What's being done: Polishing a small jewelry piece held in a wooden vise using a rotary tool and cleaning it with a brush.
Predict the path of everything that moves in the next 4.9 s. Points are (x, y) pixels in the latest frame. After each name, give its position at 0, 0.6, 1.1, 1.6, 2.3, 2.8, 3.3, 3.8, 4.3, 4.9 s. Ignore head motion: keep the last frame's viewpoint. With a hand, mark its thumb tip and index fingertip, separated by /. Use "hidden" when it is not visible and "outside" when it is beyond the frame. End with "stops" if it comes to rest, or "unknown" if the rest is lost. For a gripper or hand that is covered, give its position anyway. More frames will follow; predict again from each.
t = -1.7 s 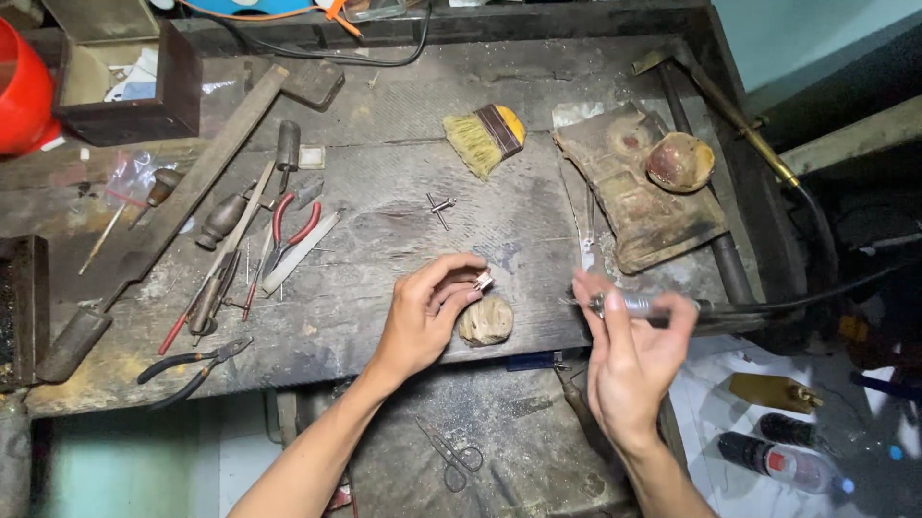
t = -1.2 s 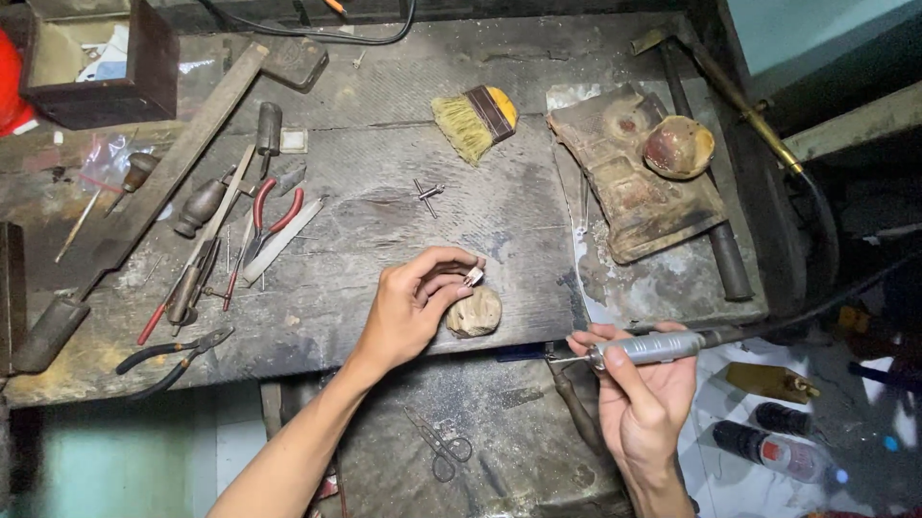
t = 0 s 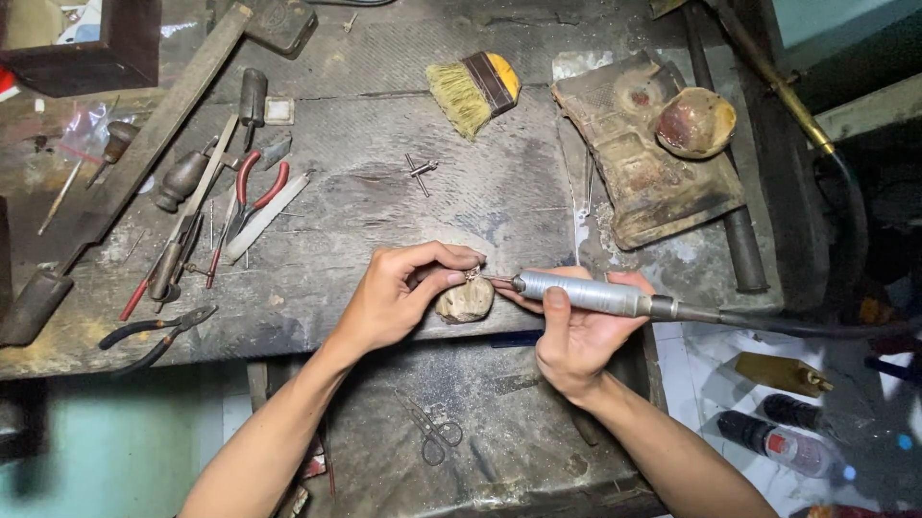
small silver ring: (474, 270) (474, 270) (475, 270) (477, 271) (466, 263) (454, 252) (453, 253) (456, 252) (461, 266) (455, 267)
silver rotary tool handpiece with flexible shaft: (588, 294) (582, 294) (572, 297) (567, 299) (606, 290) (594, 293) (591, 293) (592, 291) (596, 287) (603, 281)
left hand: (463, 274)/(469, 271) (466, 276)/(466, 271) (472, 277)/(467, 275) (471, 278)/(469, 274) (461, 271)/(470, 247) (443, 252)/(452, 231) (441, 249)/(454, 237) (452, 267)/(449, 216) (461, 280)/(459, 232) (461, 276)/(459, 255)
right hand: (558, 290)/(606, 282) (550, 289)/(602, 283) (510, 285)/(533, 279) (505, 287)/(525, 279) (564, 276)/(567, 262) (550, 282)/(557, 265) (548, 281)/(556, 265) (550, 277)/(557, 260) (560, 276)/(573, 261) (567, 271)/(619, 263)

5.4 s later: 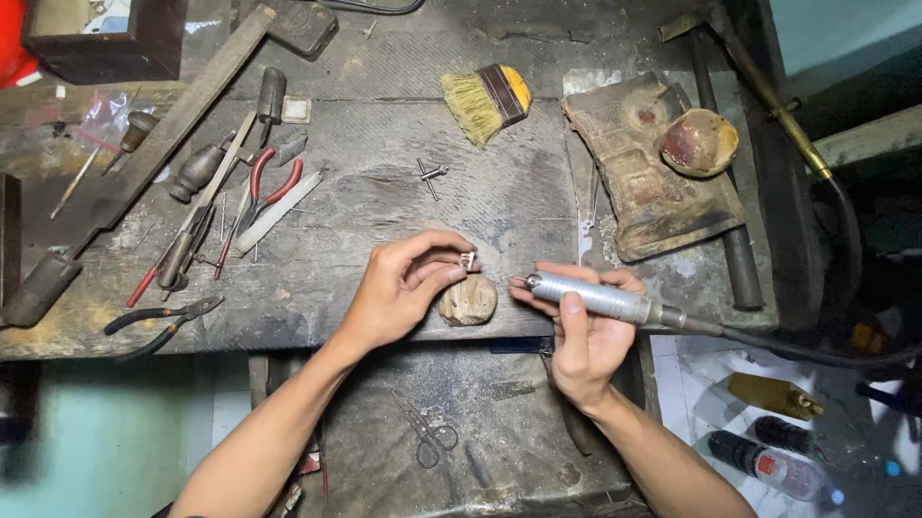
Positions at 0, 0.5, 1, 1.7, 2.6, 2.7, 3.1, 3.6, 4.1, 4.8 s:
small silver ring: (468, 260) (476, 274) (479, 275) (481, 276) (482, 275) (483, 275) (483, 274) (475, 271) (465, 273) (472, 278)
silver rotary tool handpiece with flexible shaft: (595, 298) (573, 320) (571, 313) (571, 311) (572, 305) (573, 306) (571, 306) (601, 305) (593, 302) (596, 296)
left hand: (462, 270)/(469, 246) (467, 275)/(480, 262) (468, 281)/(472, 276) (471, 282)/(470, 279) (472, 282)/(469, 282) (471, 283)/(468, 283) (472, 285)/(470, 285) (468, 281)/(479, 253) (466, 284)/(472, 259) (467, 286)/(479, 267)
right hand: (572, 294)/(604, 279) (541, 310)/(562, 302) (539, 303)/(562, 297) (531, 296)/(556, 290) (518, 295)/(539, 284) (519, 294)/(538, 283) (514, 294)/(535, 283) (557, 292)/(568, 277) (550, 296)/(590, 286) (573, 301)/(603, 273)

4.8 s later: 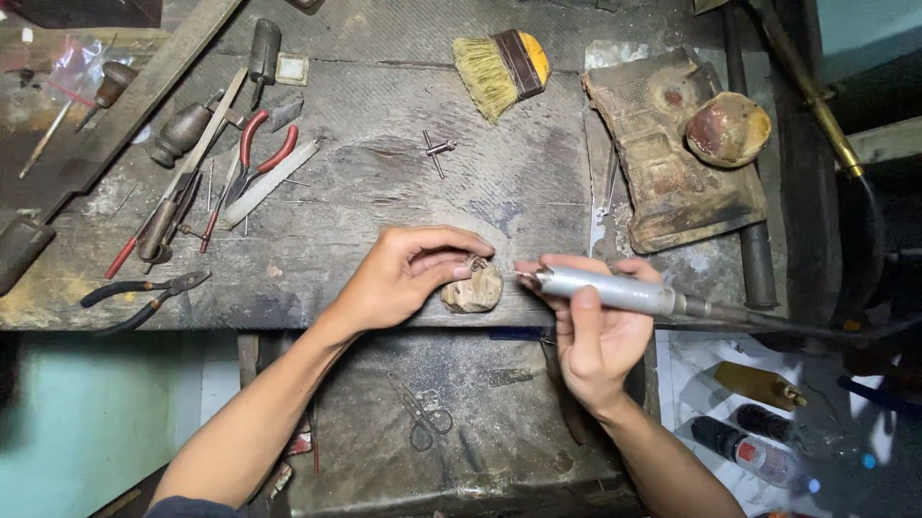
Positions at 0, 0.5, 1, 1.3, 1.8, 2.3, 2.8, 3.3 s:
silver rotary tool handpiece with flexible shaft: (609, 291) (595, 298) (586, 292) (586, 292) (575, 283) (577, 286) (604, 302) (598, 293)
left hand: (472, 272)/(486, 252) (471, 264)/(482, 256) (472, 266)/(476, 262) (472, 266)/(476, 262) (474, 266)/(476, 264) (475, 267)/(475, 265) (470, 264)/(474, 231) (471, 272)/(472, 233)
right hand: (585, 294)/(618, 266) (553, 289)/(583, 279) (550, 280)/(575, 276) (548, 278)/(573, 274) (528, 275)/(548, 263) (522, 275)/(547, 266) (568, 288)/(588, 278) (556, 279)/(593, 266)

